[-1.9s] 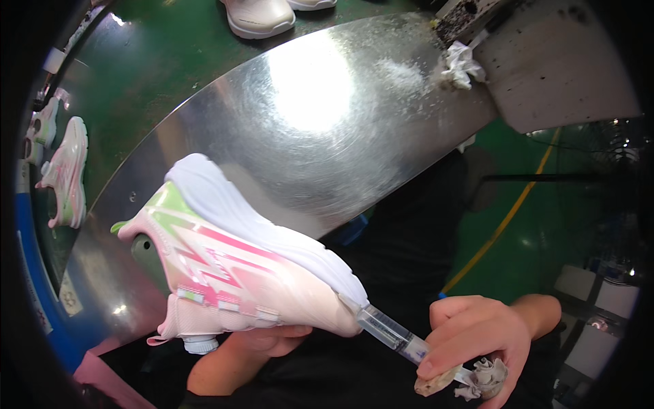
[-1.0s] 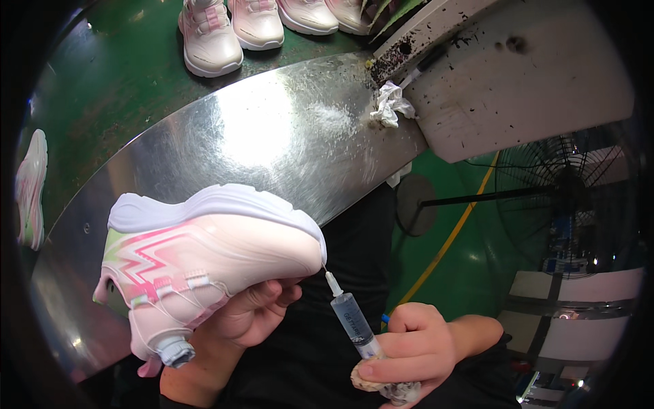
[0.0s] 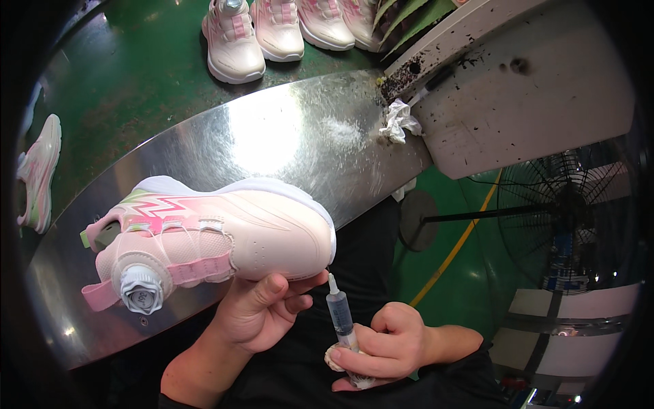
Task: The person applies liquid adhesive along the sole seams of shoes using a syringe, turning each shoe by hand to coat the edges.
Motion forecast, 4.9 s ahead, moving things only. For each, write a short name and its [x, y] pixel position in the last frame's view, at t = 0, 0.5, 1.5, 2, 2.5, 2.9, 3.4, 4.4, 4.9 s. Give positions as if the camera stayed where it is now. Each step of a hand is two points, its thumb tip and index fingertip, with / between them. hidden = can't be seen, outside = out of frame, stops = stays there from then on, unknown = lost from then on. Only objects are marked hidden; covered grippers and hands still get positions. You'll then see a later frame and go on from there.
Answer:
clear adhesive syringe with wrapped plunger: [345, 330] [358, 229] [285, 169] [289, 168] [324, 176] [344, 208] [295, 257] [207, 325] [225, 292]
pink and white sneaker: [204, 240] [173, 291] [200, 43] stops
pink and white sneaker: [39, 174] [39, 174] [55, 137] [82, 170] [119, 203] [117, 236] [84, 260] hidden hidden
left hand: [273, 278]/[295, 244] [220, 369]/[228, 312] [80, 184]/[80, 170] unknown
right hand: [343, 370]/[336, 353] [329, 306]/[348, 247] [265, 239]/[283, 183] [266, 235]/[286, 180] [297, 238]/[315, 173] [331, 272]/[341, 199] [504, 331]/[357, 266] [514, 381]/[243, 369] [474, 381]/[265, 333]

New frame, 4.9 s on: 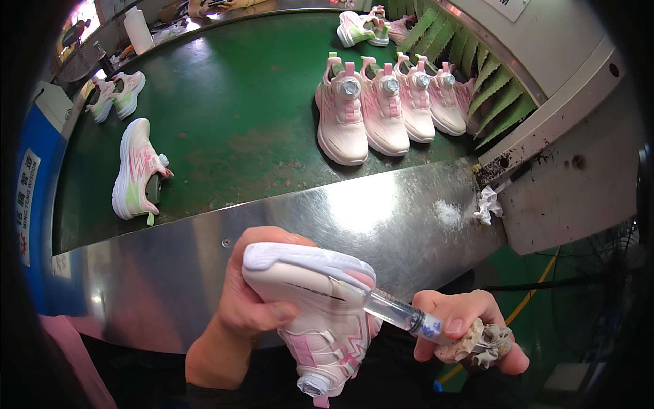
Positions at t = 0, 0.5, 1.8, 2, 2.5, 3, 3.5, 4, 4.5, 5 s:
clear adhesive syringe with wrapped plunger: [417, 322] [405, 315] [404, 344] [400, 344] [382, 334] [376, 344] [386, 365] [451, 385] [459, 374] [439, 369]
pink and white sneaker: [317, 312] [311, 291] [295, 281] [292, 287] [240, 305] [255, 328] [279, 327] [329, 329] [345, 318] [356, 299]
left hand: [293, 314]/[289, 234] [270, 267]/[303, 219] [245, 209]/[278, 201] [239, 214]/[279, 210] [201, 332]/[180, 289] [241, 386]/[237, 356] [303, 399]/[308, 355] [375, 373]/[379, 331] [393, 345]/[393, 296] [399, 329]/[405, 293]
right hand: [529, 364]/[456, 335] [491, 365]/[426, 323] [471, 383]/[420, 354] [464, 385]/[416, 354] [430, 392]/[392, 344] [417, 405]/[384, 355] outside/[410, 382] outside/[462, 400] outside/[468, 392] outside/[431, 386]

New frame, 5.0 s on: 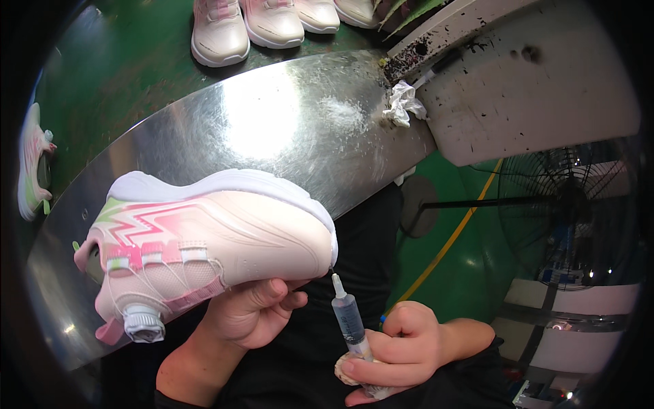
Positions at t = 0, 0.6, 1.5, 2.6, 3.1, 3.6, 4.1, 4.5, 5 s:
clear adhesive syringe with wrapped plunger: [355, 335] [350, 333] [413, 311] [314, 147] [313, 148] [312, 149] [357, 153] [354, 177] [283, 275]
pink and white sneaker: [202, 245] [199, 243] [202, 245] [40, 142] [31, 150] [50, 199] [102, 234] [101, 240] [127, 275]
left hand: [273, 285]/[278, 227] [275, 284]/[295, 245] [273, 309]/[287, 267] [46, 201]/[41, 160] unknown
right hand: [350, 392]/[344, 365] [340, 374]/[337, 362] [362, 368]/[391, 335] [288, 217]/[309, 161] [288, 215]/[310, 160] [285, 212]/[306, 159] [332, 218]/[355, 156] [340, 246]/[354, 177] [536, 357]/[357, 303]

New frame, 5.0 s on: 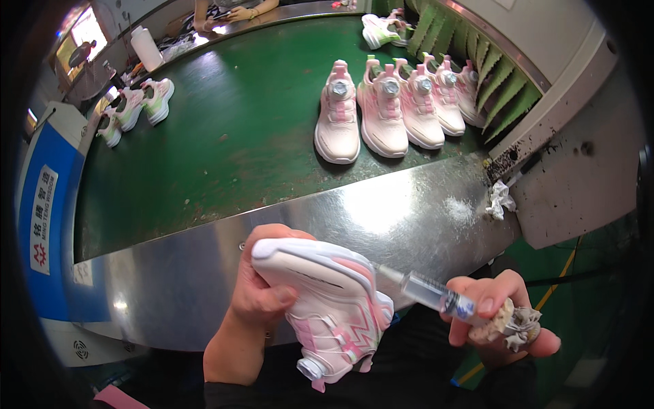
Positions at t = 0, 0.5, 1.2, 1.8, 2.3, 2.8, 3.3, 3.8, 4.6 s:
clear adhesive syringe with wrapped plunger: [450, 303] [415, 332] [420, 327] [414, 304] [412, 329] [421, 336] [417, 324] [397, 327] [401, 354]
pink and white sneaker: [325, 305] [342, 318] [338, 315] [313, 296] [297, 288] [288, 286] [268, 290] [254, 314] [309, 321]
left hand: [294, 298]/[293, 233] [319, 327]/[313, 261] [313, 321]/[309, 251] [277, 268]/[283, 218] [245, 239]/[277, 214] [249, 218]/[280, 207] [225, 241]/[251, 232] [225, 342]/[212, 298] [317, 390]/[330, 357]
right hand: [553, 353]/[482, 306] [549, 351]/[454, 338] [540, 364]/[453, 339] [510, 347]/[437, 313] [490, 370]/[428, 337] [486, 374]/[435, 343] [476, 370]/[430, 334] [439, 386]/[405, 337] outside/[418, 367]

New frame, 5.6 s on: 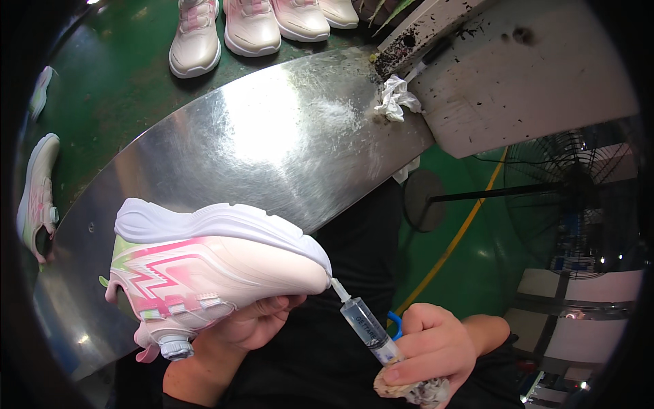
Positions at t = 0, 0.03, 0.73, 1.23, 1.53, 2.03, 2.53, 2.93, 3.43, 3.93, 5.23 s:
clear adhesive syringe with wrapped plunger: [378, 343] [377, 342] [355, 340] [350, 341] [391, 267] [335, 233] [379, 145] [367, 152] [360, 158] [350, 214] [165, 347]
pink and white sneaker: [209, 271] [210, 270] [205, 246] [193, 242] [182, 287] [160, 48] stops
pink and white sneaker: [38, 196] [38, 196] [38, 196] [38, 196] [38, 196] [38, 196] [43, 181] [45, 185] [30, 198] [137, 228] [103, 302]
left hand: [278, 304]/[273, 236] [279, 302]/[274, 235] [277, 292]/[287, 254] [266, 288]/[280, 245] [237, 368]/[242, 307] [153, 152]/[166, 139] [56, 164]/[45, 127] [49, 168]/[40, 141] unknown
right hand: outside/[388, 380] outside/[386, 381] [341, 384]/[337, 368] [343, 388]/[344, 372] [363, 353]/[380, 296] [367, 314]/[337, 247] [384, 182]/[385, 173] [385, 181]/[386, 178] [375, 188]/[366, 183] [446, 339]/[364, 218] unknown

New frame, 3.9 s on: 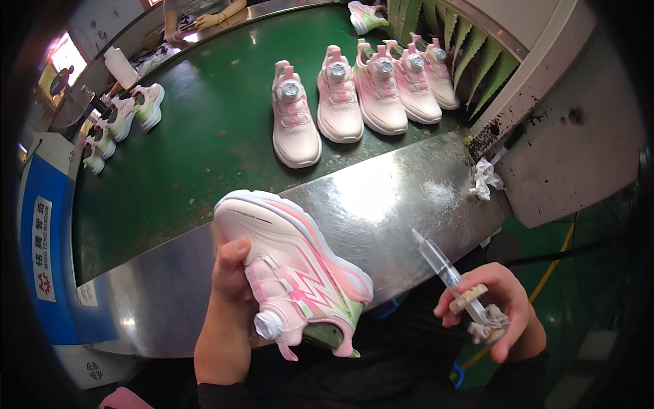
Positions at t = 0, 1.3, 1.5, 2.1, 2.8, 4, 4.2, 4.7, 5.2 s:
clear adhesive syringe with wrapped plunger: [452, 278] [348, 345] [351, 339] [369, 312] [377, 316] [399, 326] [392, 322] [372, 323] [371, 335]
pink and white sneaker: [294, 271] [268, 319] [268, 312] [256, 288] [285, 272] [284, 282] [257, 294] [243, 307] [270, 324]
left hand: [247, 242]/[281, 208] [289, 343]/[273, 264] [293, 329]/[269, 257] [253, 295]/[250, 226] [230, 254]/[267, 214] [213, 231]/[242, 222] [185, 253]/[210, 249] [187, 322]/[181, 300] [261, 383]/[260, 348]
right hand: [497, 363]/[460, 281] [508, 401]/[376, 359] [504, 406]/[380, 356] [484, 384]/[395, 324] [467, 371]/[395, 325] [465, 374]/[413, 338] [453, 374]/[405, 333] [414, 387]/[379, 333] [409, 403]/[377, 348]

